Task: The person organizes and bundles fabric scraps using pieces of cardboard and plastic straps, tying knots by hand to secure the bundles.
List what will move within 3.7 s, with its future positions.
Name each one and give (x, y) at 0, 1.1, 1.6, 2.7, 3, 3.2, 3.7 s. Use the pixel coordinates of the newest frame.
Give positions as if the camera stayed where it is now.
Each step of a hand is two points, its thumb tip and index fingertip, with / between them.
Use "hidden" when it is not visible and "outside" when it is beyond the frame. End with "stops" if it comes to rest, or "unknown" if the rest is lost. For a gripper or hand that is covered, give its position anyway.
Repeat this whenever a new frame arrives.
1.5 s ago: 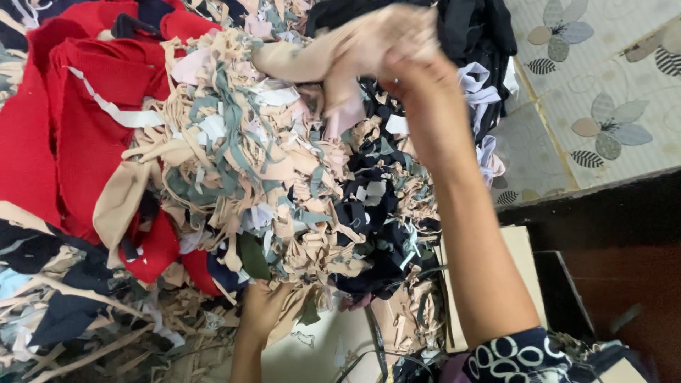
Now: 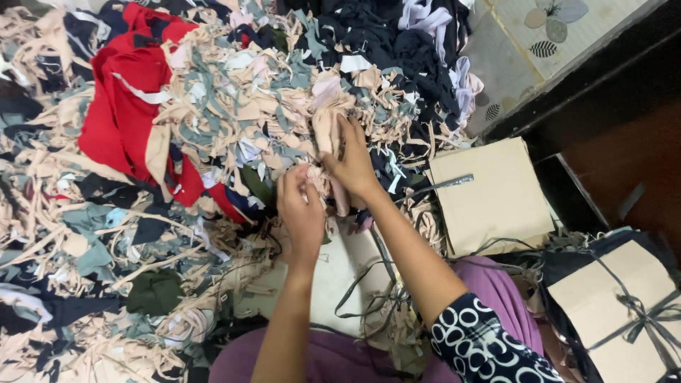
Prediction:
stack of beige fabric pieces: (329, 144) (333, 130) (345, 165) stops
clump of mixed fabric scraps: (293, 170) (289, 148) (299, 147) hidden hidden hidden hidden
left hand: (307, 180)/(304, 165) (280, 161)/(281, 155) (295, 194)/(268, 171) (347, 303)/(344, 298) (340, 302)/(340, 301) (343, 302)/(344, 299) (305, 309)/(306, 311)
right hand: (321, 153)/(339, 113) (341, 155)/(341, 131) (318, 156)/(317, 140) (391, 291)/(390, 266) (386, 289)/(393, 267) (365, 296)/(366, 285) (431, 246)/(426, 248)

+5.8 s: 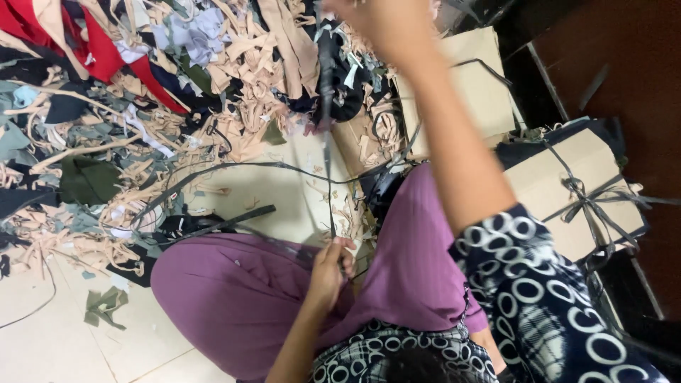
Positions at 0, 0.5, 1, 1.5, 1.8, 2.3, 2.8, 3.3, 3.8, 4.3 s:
black plastic strap: (327, 144) (305, 170) (308, 152) (319, 140) stops
square cardboard sheet: (468, 90) (468, 90) (468, 90) (468, 90) (468, 90) (455, 77) (487, 63) (573, 42) (314, 185) (314, 180)
left hand: (335, 237)/(353, 247) (335, 227)/(347, 232) (297, 189)/(291, 163) (309, 184)/(301, 162) (411, 137)/(414, 111) (438, 130)/(435, 98) (433, 117)/(412, 89) (399, 116)/(410, 110) (274, 209)/(267, 200) (300, 207)/(276, 180)
right hand: (311, 17)/(315, 7) (295, 183)/(297, 163) (310, 180)/(300, 173) (324, 167)/(320, 154) (456, 99)/(461, 83) (481, 109)/(513, 98) (552, 83)/(560, 72) (626, 109)/(664, 98) (368, 200)/(376, 184) (338, 161)/(337, 139)

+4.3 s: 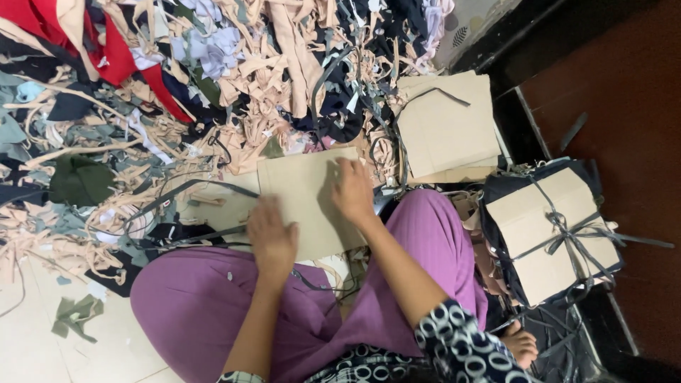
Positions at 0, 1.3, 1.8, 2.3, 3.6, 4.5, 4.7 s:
stack of beige fabric pieces: (298, 62) (298, 62) (298, 62) (304, 66) (301, 29) (304, 23) (317, 72)
tapered beige fabric piece: hidden hidden hidden hidden (307, 66) (318, 65) (324, 64)
left hand: (296, 228)/(275, 200) (265, 218)/(258, 202) unknown
right hand: (336, 185)/(337, 164) (310, 233)/(305, 202) (299, 74)/(297, 55) (312, 74)/(319, 65) (328, 66)/(323, 66) (337, 47)/(335, 59) (354, 17)/(351, 32)

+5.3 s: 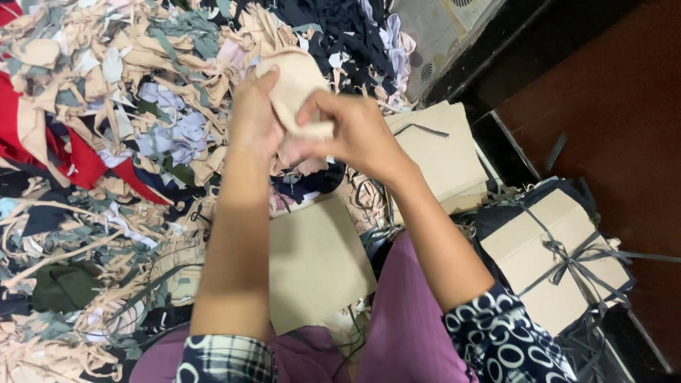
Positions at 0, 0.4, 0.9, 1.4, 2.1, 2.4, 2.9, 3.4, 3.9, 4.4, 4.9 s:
tapered beige fabric piece: (296, 101) (290, 217) (295, 268) (292, 264) (288, 270) (284, 257) (288, 259) (285, 262) (288, 260) (283, 255) (277, 254)
left hand: (274, 71)/(278, 65) (263, 175)/(261, 166) (264, 241)/(260, 236) (275, 230)/(270, 227) (288, 257)/(280, 255) (273, 255)/(268, 254) (302, 295)/(296, 277) (260, 265)/(249, 244) (260, 270)/(261, 242) (257, 246)/(248, 231) (256, 236)/(248, 230)
right hand: (291, 151)/(302, 129) (306, 281)/(296, 269) (289, 325)/(287, 319) (311, 331)/(307, 330) (294, 295)/(306, 291) (296, 257)/(294, 250) (302, 266)/(295, 267) (294, 260)/(284, 241) (300, 303)/(294, 291) (289, 313)/(290, 304) (280, 311)/(277, 303)

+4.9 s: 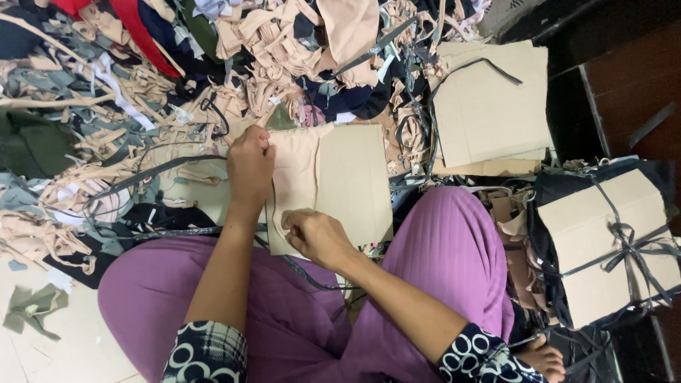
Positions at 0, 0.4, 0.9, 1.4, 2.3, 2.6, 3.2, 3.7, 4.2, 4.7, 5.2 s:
tapered beige fabric piece: (294, 179) (293, 177) (292, 178) (299, 181) (299, 198) (300, 198) (340, 171) stops
beige fabric strip: hidden hidden hidden hidden hidden hidden hidden (340, 27) (346, 30) (393, 10) (432, 125)
left hand: (273, 151)/(265, 141) (268, 142)/(263, 136) (268, 142)/(263, 135) (276, 208)/(278, 183) (270, 246)/(268, 188) (275, 250)/(268, 189) (307, 152)/(302, 122) (326, 55)/(323, 43) (344, 49)/(339, 39) (352, 28)/(358, 13) (417, 109)/(422, 79)
right hand: (289, 240)/(287, 231) (285, 238)/(281, 230) (285, 252)/(277, 243) (293, 242)/(291, 212) (305, 240)/(296, 215) (292, 244)/(297, 217) (329, 119)/(332, 107) (348, 48)/(354, 44) (356, 33)/(351, 23) outside (453, 75)/(435, 53)

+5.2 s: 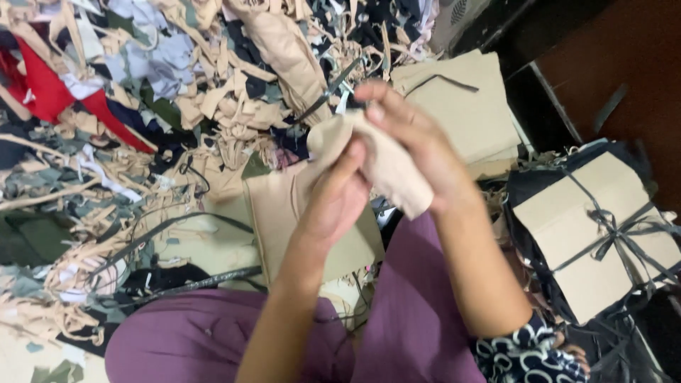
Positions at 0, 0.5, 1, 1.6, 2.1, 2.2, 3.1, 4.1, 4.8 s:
beige fabric strip: (372, 157) (325, 226) (322, 220) (337, 235) (339, 213) (336, 210) (319, 212) (318, 219) (315, 224)
left hand: (359, 144)/(365, 113) (301, 193)/(297, 186) (303, 183)/(294, 174) (340, 241)/(333, 231) (344, 246)/(330, 236) (335, 256)/(327, 245) (300, 247)/(298, 250) (309, 264)/(308, 266) (297, 278)/(298, 279)
right hand: (368, 118)/(352, 99) (344, 247)/(343, 230) (340, 258)/(335, 250) (347, 184)/(349, 180) (346, 189)/(346, 186) (344, 179)/(348, 174) (327, 180)/(327, 166) (308, 178)/(307, 162) (348, 262)/(346, 253)

